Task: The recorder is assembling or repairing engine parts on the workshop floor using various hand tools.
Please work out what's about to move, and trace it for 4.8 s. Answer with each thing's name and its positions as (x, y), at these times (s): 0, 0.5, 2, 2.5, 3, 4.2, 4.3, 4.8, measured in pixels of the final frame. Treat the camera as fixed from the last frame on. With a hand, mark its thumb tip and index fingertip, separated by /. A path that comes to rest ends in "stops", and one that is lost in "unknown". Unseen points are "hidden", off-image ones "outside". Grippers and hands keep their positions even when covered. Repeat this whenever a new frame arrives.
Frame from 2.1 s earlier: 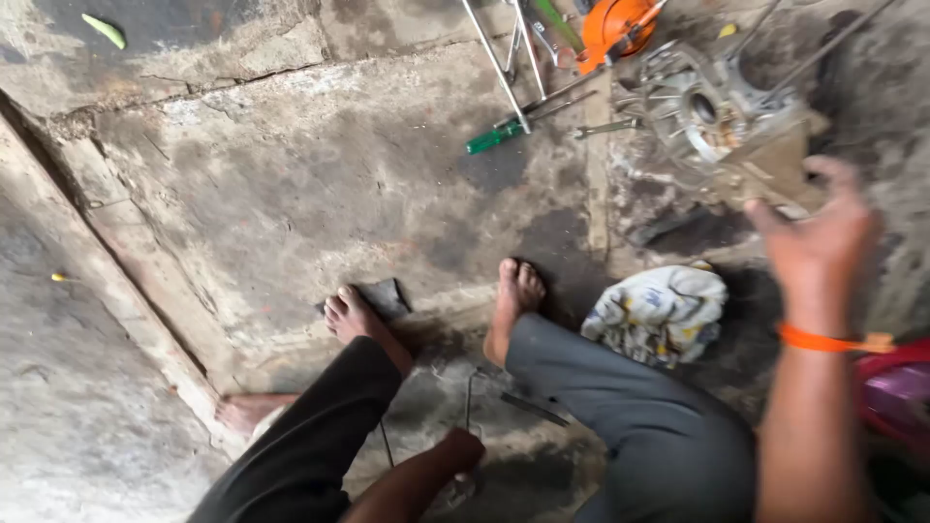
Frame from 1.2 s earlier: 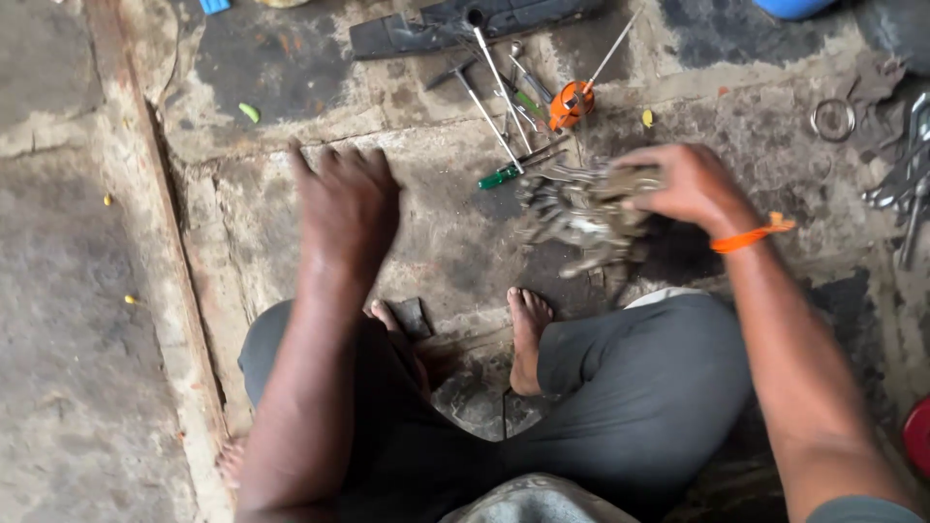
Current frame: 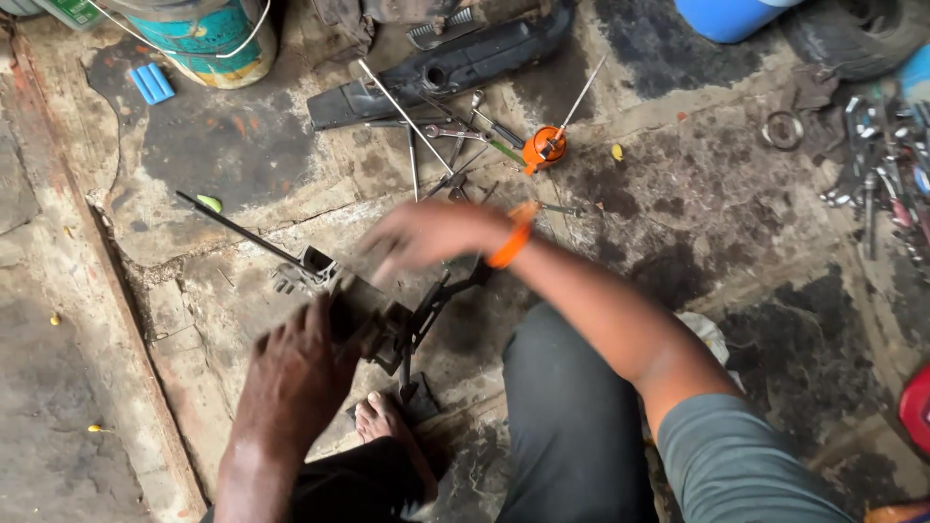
green hacksaw blade: (503, 148) hidden (519, 204) (452, 225) (459, 209) (538, 157) (554, 163) (614, 174)
left hand: (352, 341)/(328, 296) (367, 399)/(320, 330) (317, 350)/(277, 331) (329, 330)/(290, 309) (332, 335)/(295, 312) (172, 274)/(173, 259) (210, 267)/(206, 255) (266, 276)/(247, 260)
right hand: (379, 285)/(360, 255) (493, 145)/(498, 116) (468, 202)/(452, 183) (430, 245)/(429, 236) (426, 250)/(421, 239) (450, 189)/(443, 179) (489, 161)/(470, 149) (546, 178)/(524, 163)

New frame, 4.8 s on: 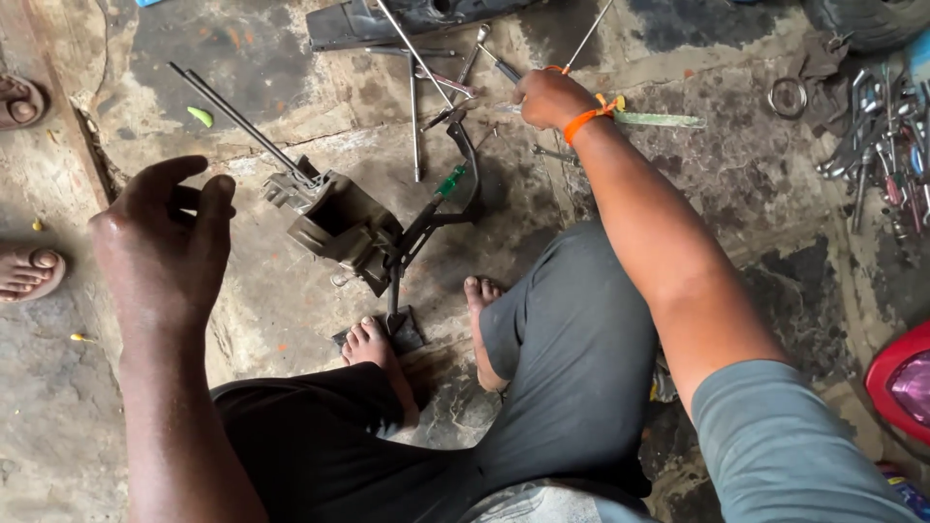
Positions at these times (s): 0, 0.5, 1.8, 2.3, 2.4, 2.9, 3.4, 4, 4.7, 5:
green hacksaw blade: (610, 116) (557, 145) (526, 173) stops
left hand: (222, 180)/(201, 161) (247, 197)/(224, 178) (258, 216)/(239, 195) (263, 222)/(242, 202) (262, 221)/(241, 201) stops
right hand: (539, 115)/(516, 99) (515, 116)/(516, 123) (532, 209)/(534, 184) (531, 208)/(534, 183) (532, 203)/(535, 182) (534, 204)/(534, 182) (536, 205)/(541, 180) (537, 212)/(542, 187) (535, 203)/(539, 180) (535, 197)/(539, 178)

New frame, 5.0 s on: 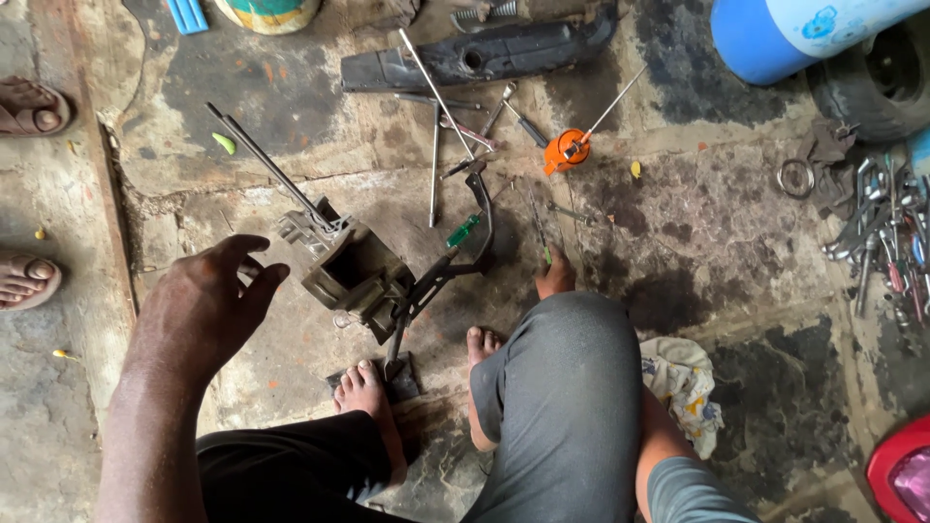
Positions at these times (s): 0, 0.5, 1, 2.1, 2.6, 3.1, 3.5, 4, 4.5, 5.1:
metal engine crankcase with long studs and black stand: (356, 270) (356, 270) (356, 270) (340, 297) (332, 289) (334, 288) (335, 289) (321, 307) (324, 294) (271, 347)
green hacksaw blade: (541, 235) (560, 201) (557, 1) (405, 197) (436, 187) (470, 176) (468, 178) (453, 208) hidden hidden
left hand: (284, 272)/(262, 246) (276, 262)/(253, 236) (279, 269)/(252, 250) (323, 283)/(301, 277) (311, 288)/(316, 278) (328, 294)/(303, 289) (327, 292)/(305, 295) (326, 295)/(285, 297) (318, 278)/(277, 279) unknown
right hand: (546, 258)/(550, 241) (559, 233)/(568, 213) (603, 28)/(596, 61) (362, 223)/(365, 208) (363, 229)/(382, 211) (393, 248)/(396, 236) (387, 241)/(393, 231) (395, 268)/(399, 256) (398, 244)/(400, 231) (369, 195)/(370, 180)

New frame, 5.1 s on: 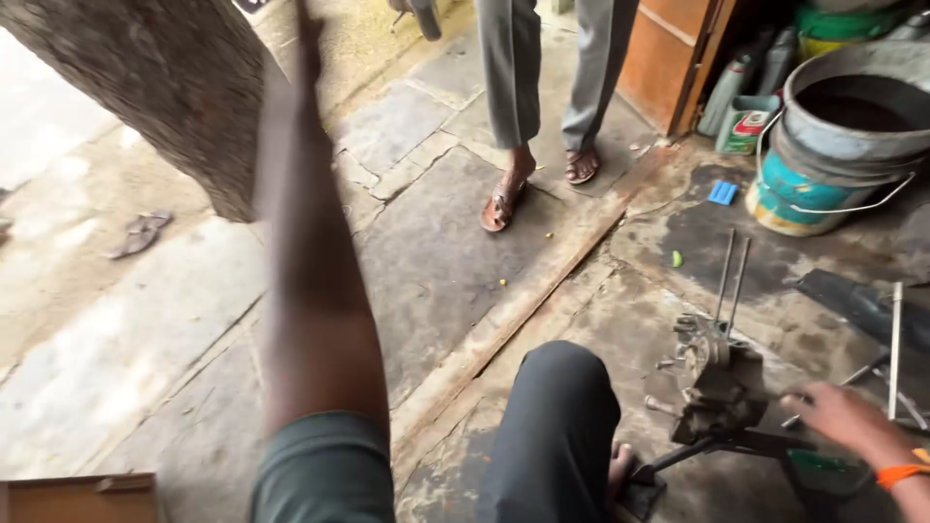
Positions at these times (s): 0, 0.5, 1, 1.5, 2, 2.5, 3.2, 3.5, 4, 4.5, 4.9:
metal engine crankcase with long studs and black stand: (716, 385) (716, 385) (716, 385) (716, 385) (716, 385) (716, 385) (713, 390) (712, 393) (714, 397) (718, 405) (719, 406)
left hand: (527, 62)/(448, 21) outside outside (778, 314)/(733, 273) (781, 376)/(738, 334) (782, 339)/(739, 298) (716, 368)/(689, 347) (713, 367)/(684, 352) (706, 364)/(681, 351) (704, 366)/(679, 352) (698, 370)/(669, 357)
right hand: (780, 398)/(786, 391) (745, 401)/(742, 402) (733, 385)/(733, 380) (751, 388)/(751, 383) (791, 393)/(788, 389) (768, 412)/(768, 409) (763, 409)/(766, 407) (770, 414)/(774, 414) (761, 416)/(770, 422) (759, 418)/(768, 423) (768, 423)/(781, 433)

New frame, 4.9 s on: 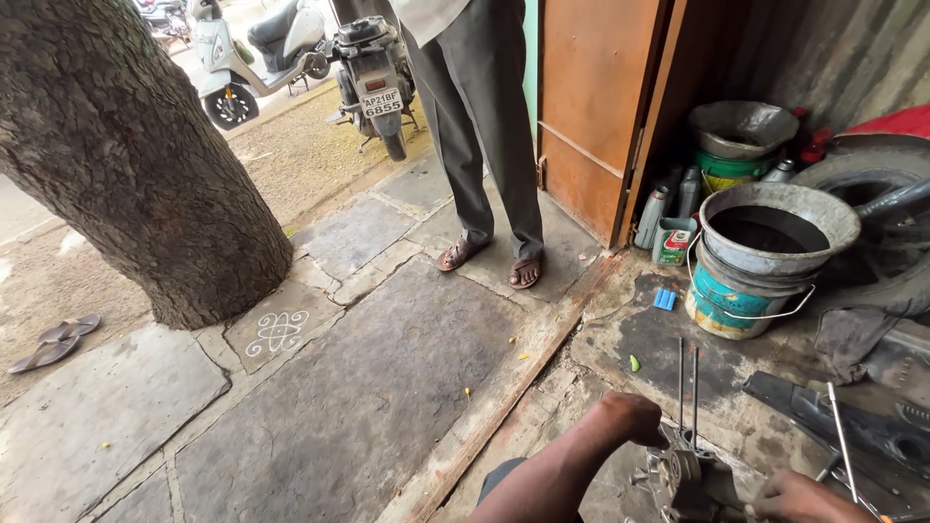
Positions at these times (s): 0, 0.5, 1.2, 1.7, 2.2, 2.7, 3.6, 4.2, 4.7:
metal engine crankcase with long studs and black stand: (695, 485) (702, 483) (695, 500) (692, 510) (693, 501) stops
green hacksaw blade: hidden hidden (868, 517) (830, 505) (798, 494) (780, 493) (755, 489) (764, 486) (772, 483)
left hand: (669, 449)/(640, 439) (663, 447)/(633, 439) (689, 456)/(665, 445) (714, 461)/(667, 443) (716, 454)/(664, 452) (720, 448)/(672, 439) (717, 432)/(673, 430) (534, 301)/(574, 319) (687, 344)/(661, 342)
right hand: (748, 500)/(763, 509) (750, 493)/(759, 492) (734, 477)/(749, 476) (744, 496)/(747, 494) (763, 495)/(771, 498) (766, 486)/(767, 481) (730, 491)/(730, 481) (740, 479)/(742, 462) (742, 471)/(743, 462)

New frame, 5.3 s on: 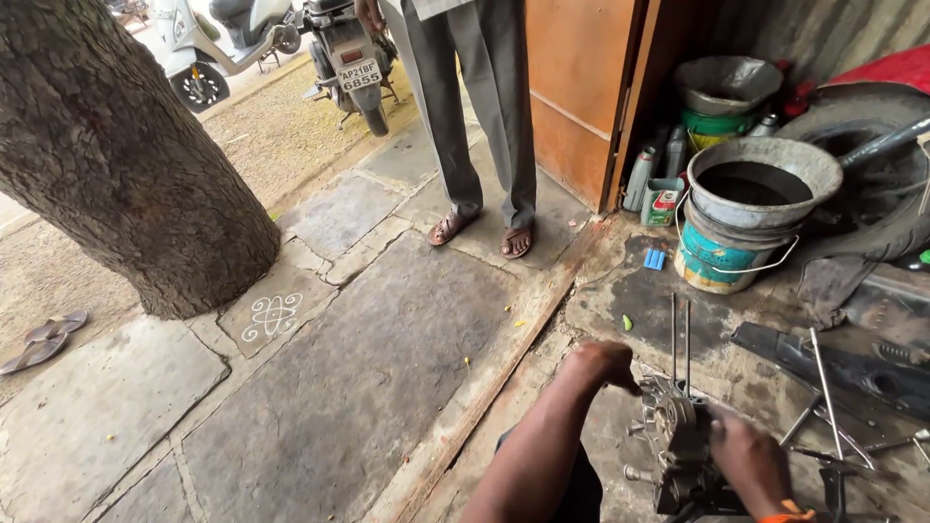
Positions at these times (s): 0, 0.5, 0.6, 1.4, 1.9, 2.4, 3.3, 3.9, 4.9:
left hand: (638, 398)/(612, 387) (651, 394)/(627, 367) (650, 397)/(626, 373) (671, 394)/(645, 370) (670, 388)/(641, 370) (669, 385)/(639, 369) (661, 388)/(631, 370) (632, 409)/(611, 392) (657, 384)/(621, 381)
right hand: (724, 423)/(722, 407) (734, 440)/(731, 437) (756, 434)/(754, 419) (761, 434)/(760, 420) (742, 436)/(744, 437) (747, 442)/(743, 424) (736, 448)/(738, 432) (869, 436)/(859, 406) outside

